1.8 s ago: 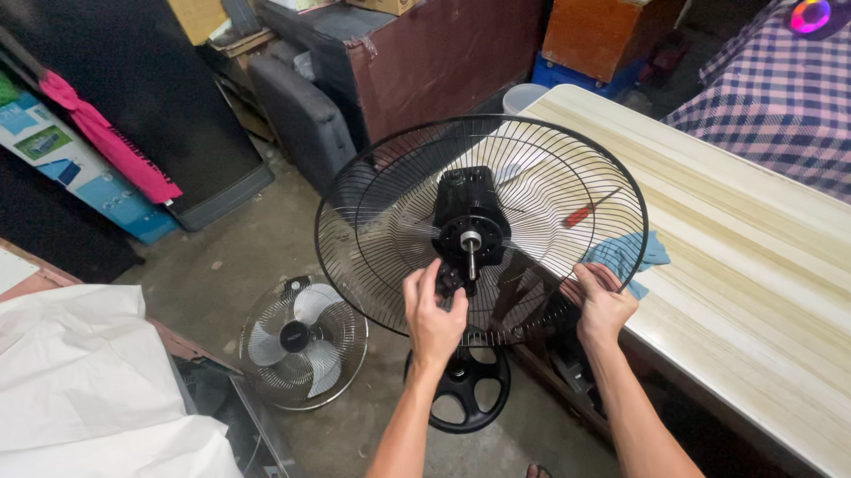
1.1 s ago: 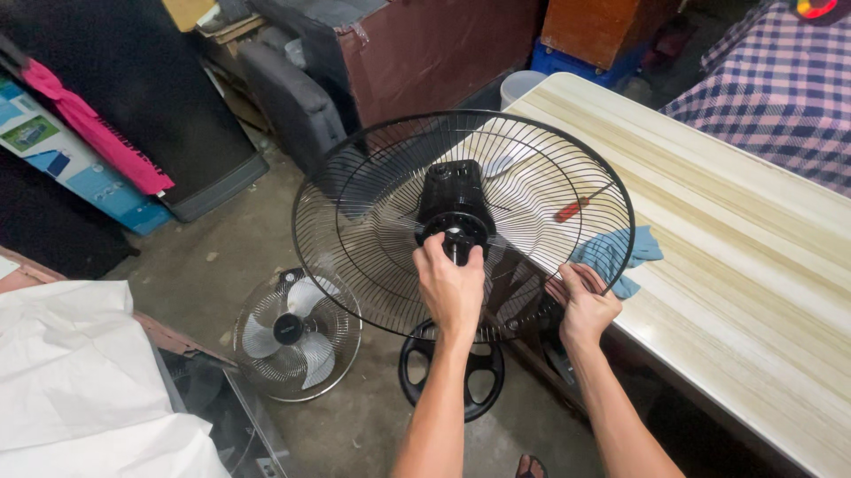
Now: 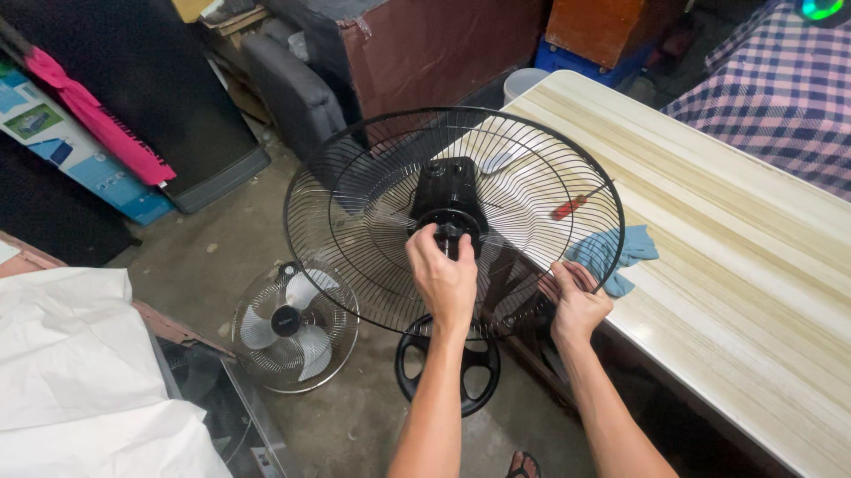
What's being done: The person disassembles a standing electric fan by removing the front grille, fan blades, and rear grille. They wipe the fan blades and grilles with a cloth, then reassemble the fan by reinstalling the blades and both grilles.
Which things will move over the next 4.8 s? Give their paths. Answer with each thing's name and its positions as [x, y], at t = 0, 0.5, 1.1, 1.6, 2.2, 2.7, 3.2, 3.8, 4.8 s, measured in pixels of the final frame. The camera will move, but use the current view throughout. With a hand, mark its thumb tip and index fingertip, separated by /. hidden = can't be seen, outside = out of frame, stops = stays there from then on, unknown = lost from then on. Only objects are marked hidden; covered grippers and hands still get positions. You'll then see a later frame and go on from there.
black wire rear fan grille: [453, 222] [457, 222] [457, 224] [458, 224] [454, 225] [454, 225] [452, 225] [454, 224] [436, 221]
left hand: [466, 235]/[431, 222] [474, 242]/[424, 221] [470, 241]/[435, 226] [469, 247]/[444, 224] [465, 239]/[427, 235] [471, 244]/[449, 218] [465, 247]/[432, 231] [470, 237]/[448, 225] [448, 236]/[444, 223]
right hand: [558, 265]/[566, 262] [558, 266]/[567, 264] [558, 267]/[568, 264] [560, 266]/[568, 264] [559, 265]/[566, 263] [558, 266]/[566, 264] [557, 267]/[564, 265] [561, 271]/[569, 268] [573, 275]/[640, 291]

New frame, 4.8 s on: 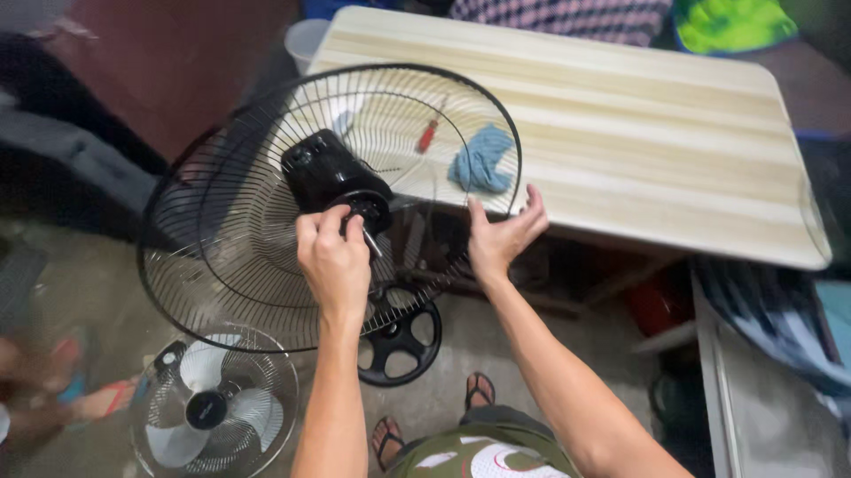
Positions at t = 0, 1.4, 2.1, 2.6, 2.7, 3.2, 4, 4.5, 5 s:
black wire rear fan grille: [332, 207] [378, 232] [378, 233] [384, 228] [382, 228] [361, 207] stops
black plastic grille lock nut: [359, 220] [379, 237] [364, 239] [377, 232] [375, 233] [370, 221] [373, 228] [372, 229] [383, 237]
black fan stand with motor: [330, 178] [330, 178] [354, 194] [357, 193] [355, 194] [325, 182] stops
left hand: [355, 216]/[344, 205] [156, 313]/[142, 298] [324, 198]/[315, 174] [325, 196]/[318, 172] [322, 195]/[310, 169] [192, 211]/[256, 193] [218, 255]/[220, 227] [218, 258]/[215, 228] [219, 252]/[214, 224]
right hand: [475, 198]/[532, 186] [368, 236]/[397, 234] [340, 248]/[391, 234] [357, 246]/[397, 227] [359, 251]/[393, 226] [367, 239]/[384, 210] [374, 243]/[386, 210] stops

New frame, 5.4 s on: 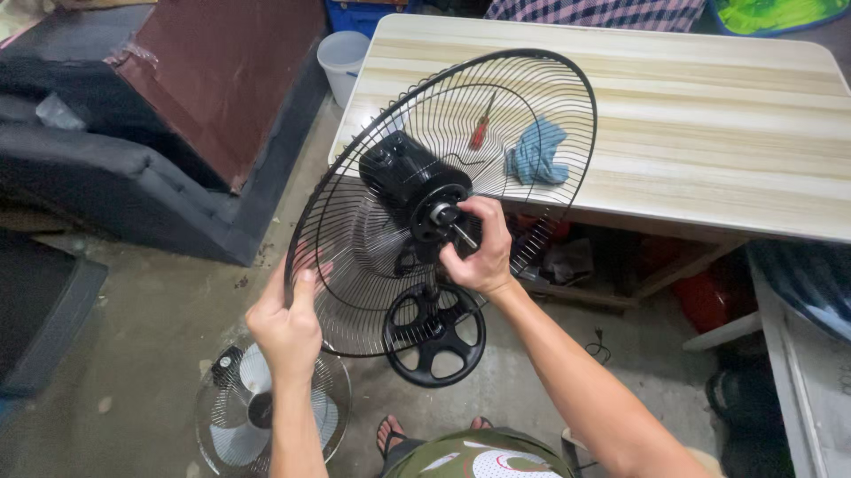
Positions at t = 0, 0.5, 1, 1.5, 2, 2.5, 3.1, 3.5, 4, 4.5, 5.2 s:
black wire rear fan grille: [441, 202] [437, 196] [428, 190] [432, 187] [434, 186] [435, 190] [436, 187] [433, 188] [437, 182] [446, 184] [439, 185]
black plastic grille lock nut: [463, 231] [463, 235] [459, 238] [465, 237] [469, 224] [460, 231] [544, 253] [544, 235] [555, 223] [550, 223] [494, 228]
left hand: [304, 273]/[298, 248] [305, 260]/[297, 235] [292, 249]/[283, 225] [291, 247]/[287, 232] [294, 248]/[287, 237] [290, 249]/[283, 232] [295, 252]/[285, 234] [294, 253]/[286, 237] [305, 261]/[300, 242] stops
right hand: [451, 241]/[465, 207] [456, 251]/[477, 216] [449, 253]/[472, 217] [454, 232]/[461, 210] [469, 226]/[486, 200] [450, 249]/[471, 203] [529, 227]/[552, 242] [528, 225]/[544, 225] [538, 210]/[556, 211] [531, 213]/[548, 213] [471, 234]/[498, 205]

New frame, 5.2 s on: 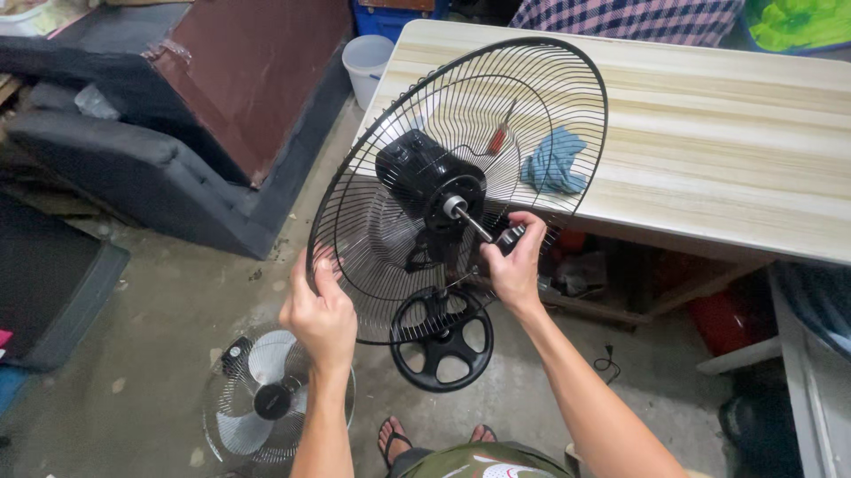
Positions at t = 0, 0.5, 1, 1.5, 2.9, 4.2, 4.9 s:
black plastic grille lock nut: [511, 238] [489, 236] [460, 207] stops
right hand: [486, 241]/[516, 214] [467, 252]/[498, 218] [451, 226]/[483, 183] [454, 228]/[471, 192] [445, 224]/[478, 192] [454, 234]/[494, 207] [462, 221]/[485, 213]

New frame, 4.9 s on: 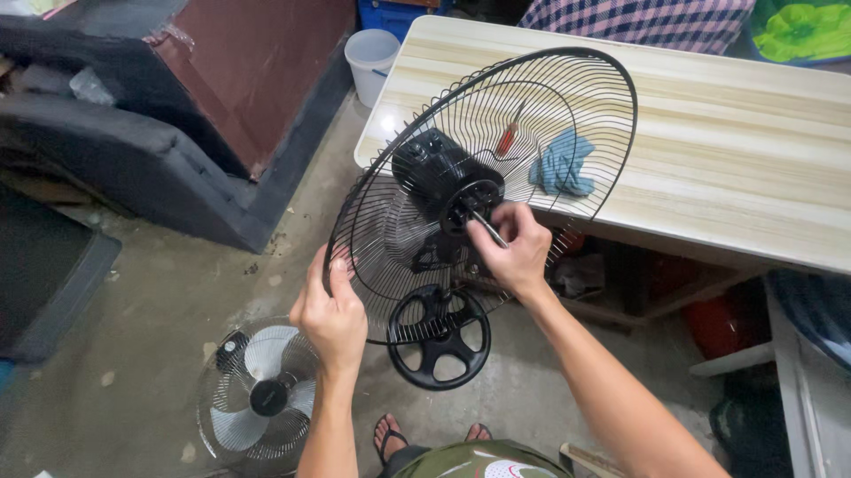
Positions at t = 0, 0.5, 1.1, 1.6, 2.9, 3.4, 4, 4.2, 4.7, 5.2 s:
black wire rear fan grille: [479, 195] [477, 192] [476, 191] [468, 203] [471, 243] [408, 224] [404, 220] [394, 212] [354, 195] [318, 225]
black plastic grille lock nut: [472, 211] [469, 207] [469, 206] [467, 214] [453, 204] [384, 179] [371, 175] [371, 166] [381, 188] [335, 212]
black fan stand with motor: [441, 178] [441, 178] [441, 178] [441, 178] [436, 190] [365, 174] [348, 172] [342, 166] [349, 167] [315, 200]
left hand: [336, 258]/[329, 243] [337, 258]/[330, 242] [332, 265]/[323, 248] [324, 267]/[315, 251] [430, 249]/[449, 238] [382, 237]/[392, 225] [385, 244]/[377, 223] [385, 244]/[380, 223] [378, 288]/[366, 284] [515, 283]/[505, 276]
right hand: [472, 223]/[496, 216] [458, 219]/[485, 197] [458, 226]/[486, 195] [447, 227]/[488, 215] [448, 248]/[485, 220] [388, 228]/[416, 194] [380, 220]/[408, 185] [380, 215]/[403, 177] [463, 237]/[480, 203] [634, 293]/[647, 279]

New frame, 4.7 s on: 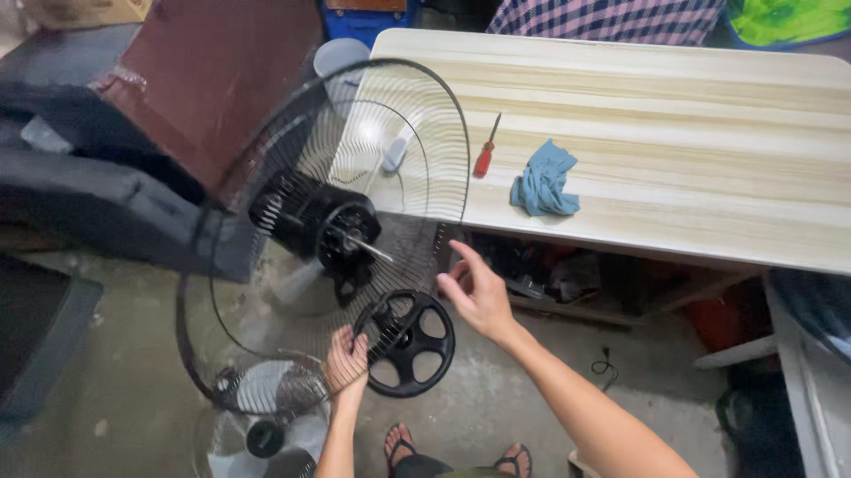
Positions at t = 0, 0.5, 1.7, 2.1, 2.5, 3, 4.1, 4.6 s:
black wire rear fan grille: [326, 236] [316, 279] stops
black plastic grille lock nut: [348, 236] [323, 281] stops
black fan stand with motor: [311, 220] [783, 127] stops
black front fan grille with clips: hidden hidden outside outside outside [814, 157] [754, 125] [754, 125]
translucent three-blade fan propeller: hidden hidden outside outside outside [807, 154] [689, 145] [688, 143]
round black blade cap: hidden hidden hidden outside outside [806, 203] [743, 166] [743, 166]
blue cleaning cloth: [545, 182] [545, 182] [545, 182] [545, 182] [545, 182] [545, 182] [556, 188] [556, 212]
left hand: [364, 332]/[351, 329] [503, 311]/[493, 303] outside outside outside [698, 225]/[672, 217] [563, 202]/[534, 183] [549, 215]/[526, 207]
right hand: [441, 280]/[454, 242] [626, 312]/[638, 293] outside outside outside [839, 261]/outside [735, 184]/[767, 140] [723, 181]/[738, 135]

